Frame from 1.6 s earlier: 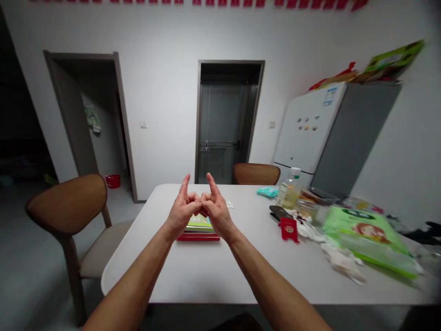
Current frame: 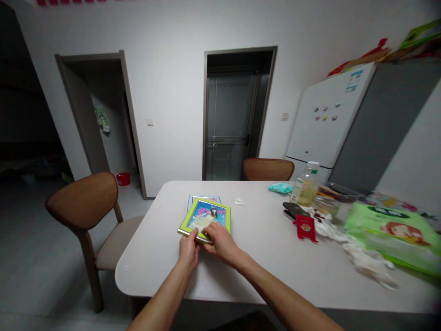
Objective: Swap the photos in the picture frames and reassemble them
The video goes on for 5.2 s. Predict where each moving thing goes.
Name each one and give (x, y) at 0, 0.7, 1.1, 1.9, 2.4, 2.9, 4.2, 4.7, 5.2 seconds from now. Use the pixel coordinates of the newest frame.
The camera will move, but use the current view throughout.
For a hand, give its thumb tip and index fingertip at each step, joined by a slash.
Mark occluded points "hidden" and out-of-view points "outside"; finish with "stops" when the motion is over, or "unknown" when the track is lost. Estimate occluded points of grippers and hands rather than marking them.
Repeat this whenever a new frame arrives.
green picture frame: (206, 220) (215, 285) (214, 273) (217, 262) stops
brown backing board with stand: hidden (213, 283) (212, 271) (215, 261) (212, 260) (213, 259) (212, 262) (212, 259) (210, 255)
left hand: (200, 227)/(201, 226) (233, 328)/(239, 298) (233, 311)/(238, 295) (193, 267)/(189, 250) (191, 267)/(189, 250) (191, 266)/(190, 250) (192, 267)/(189, 250) (191, 268)/(189, 250) (197, 259)/(192, 248)
right hand: (207, 241)/(204, 232) (238, 255)/(223, 258) (232, 259)/(228, 249) (231, 252)/(226, 244) (202, 258)/(202, 255) (197, 256)/(196, 256) (207, 237)/(205, 235) (210, 261)/(210, 252) (211, 256)/(209, 251)

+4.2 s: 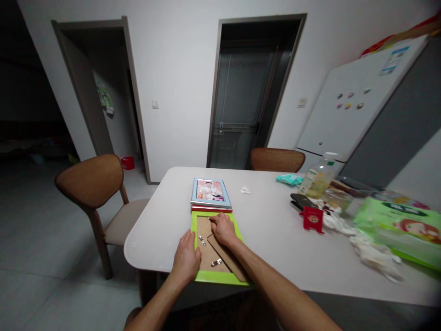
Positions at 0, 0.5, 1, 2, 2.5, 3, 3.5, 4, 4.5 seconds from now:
brown backing board with stand: (216, 244) (217, 242) (216, 238) (194, 238) (198, 240) (165, 237) (162, 239) stops
photo of woman in green dress with cream backing sheet: hidden hidden hidden (223, 229) (222, 229) (215, 245) (214, 243) (219, 244) (219, 237)
left hand: (196, 248)/(194, 232) (195, 248)/(193, 232) (202, 240)/(196, 230) (181, 232)/(184, 234) (184, 232)/(190, 236) (156, 230)/(157, 233) (150, 232)/(147, 227) (209, 265)/(209, 245) (236, 273)/(223, 236)
right hand: (212, 221)/(209, 219) (214, 243)/(214, 235) (216, 239)/(214, 234) (220, 247)/(214, 241) (214, 247)/(211, 249) (232, 240)/(227, 241) (219, 266)/(211, 253) (233, 237)/(232, 225) (237, 231)/(228, 222)

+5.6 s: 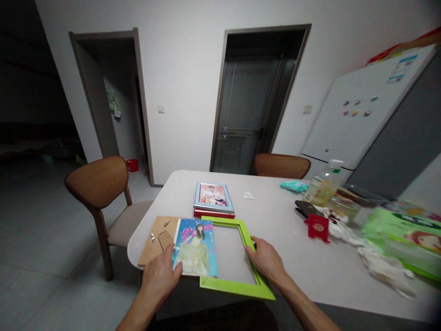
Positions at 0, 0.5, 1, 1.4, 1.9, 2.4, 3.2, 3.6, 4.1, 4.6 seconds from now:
brown backing board with stand: (160, 240) (160, 240) (160, 240) (160, 240) (160, 240) (160, 240) (162, 242) (205, 244) (228, 249) (230, 250)
photo of woman in green dress with cream backing sheet: (195, 247) (196, 246) (197, 220) (229, 246) (230, 249) (229, 249) (228, 250) (228, 250) hidden hidden
left hand: (177, 262)/(174, 246) (192, 276)/(198, 249) (189, 241)/(192, 227) (206, 248)/(198, 232) (217, 280)/(216, 255) (221, 281)/(219, 261) (153, 270)/(158, 248) (201, 276)/(200, 249) (224, 277)/(223, 265) (224, 298)/(222, 270)
right hand: (249, 245)/(249, 239) (222, 243)/(222, 230) (212, 226)/(209, 223) (241, 237)/(234, 232) (240, 236)/(232, 229) (238, 238)/(242, 239) (167, 270)/(170, 245) (227, 268)/(216, 245) (248, 274)/(237, 257) (246, 252)/(242, 249)

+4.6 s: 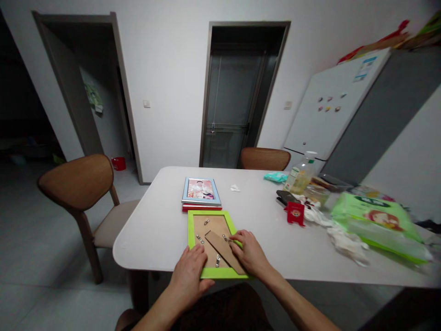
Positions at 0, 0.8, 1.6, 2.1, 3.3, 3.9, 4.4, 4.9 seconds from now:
green picture frame: (214, 242) (215, 241) (215, 242) (214, 241) (212, 241) (211, 241) (213, 241) (236, 222)
left hand: (211, 287)/(209, 261) (210, 286)/(208, 265) (210, 282)/(207, 253) (209, 283)/(208, 263) (210, 284)/(208, 264) (208, 285)/(207, 256) (215, 286)/(216, 259) (238, 250)/(235, 241)
right hand: (231, 242)/(228, 239) (231, 235)/(229, 236) (233, 236)/(228, 235) (217, 262)/(215, 264) (198, 243)/(201, 249) (204, 216)/(206, 218) (211, 212)/(210, 214) unknown

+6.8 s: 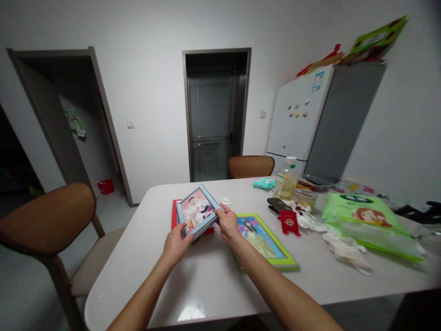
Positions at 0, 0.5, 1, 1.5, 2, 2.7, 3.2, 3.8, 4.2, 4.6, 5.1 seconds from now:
light blue picture frame: (198, 211) (211, 276) (200, 278) (200, 277) (198, 278) (197, 278) (196, 279) (196, 278) (197, 279) (198, 288) (202, 277)
brown backing board with stand: hidden hidden (192, 288) (187, 287) (183, 291) (183, 289) (182, 288) (177, 290) (180, 295) (157, 292) (131, 294)
pink photo with cream backing sheet: (198, 211) hidden hidden hidden hidden hidden hidden hidden hidden hidden (202, 274)
left hand: (192, 233)/(189, 224) (193, 264)/(197, 249) (177, 287)/(171, 260) (175, 292)/(167, 265) (174, 292)/(166, 265) (174, 291)/(167, 265) (174, 293)/(168, 265) (174, 293)/(167, 266) (174, 291)/(168, 268) (163, 270)/(165, 269) (123, 284)/(122, 278)

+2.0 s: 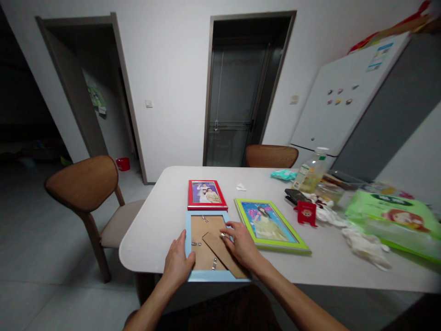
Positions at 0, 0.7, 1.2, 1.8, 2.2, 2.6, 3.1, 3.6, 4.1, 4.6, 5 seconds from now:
brown backing board with stand: (212, 242) (212, 241) (208, 241) (207, 240) (211, 243) (199, 233) (162, 242) (148, 244) stops
pink photo with cream backing sheet: hidden hidden hidden hidden hidden hidden (215, 242) (213, 234) (182, 241) (184, 245) (184, 224)
left hand: (191, 251)/(184, 230) (191, 250)/(185, 230) (190, 252)/(185, 230) (191, 252)/(184, 231) (191, 250)/(185, 233) (184, 231)/(184, 232) (149, 238)/(147, 235) (227, 261)/(228, 232) (164, 251)/(162, 238) (177, 268)/(179, 246) (180, 251)/(185, 229)
right hand: (224, 237)/(219, 234) (199, 246)/(196, 243) (203, 222)/(203, 222) (216, 231)/(214, 228) (218, 253)/(214, 242) (208, 240)/(205, 229) (233, 236)/(232, 223) (228, 228)/(231, 210) (234, 236)/(233, 230) (214, 236)/(212, 223) (194, 220)/(199, 203)

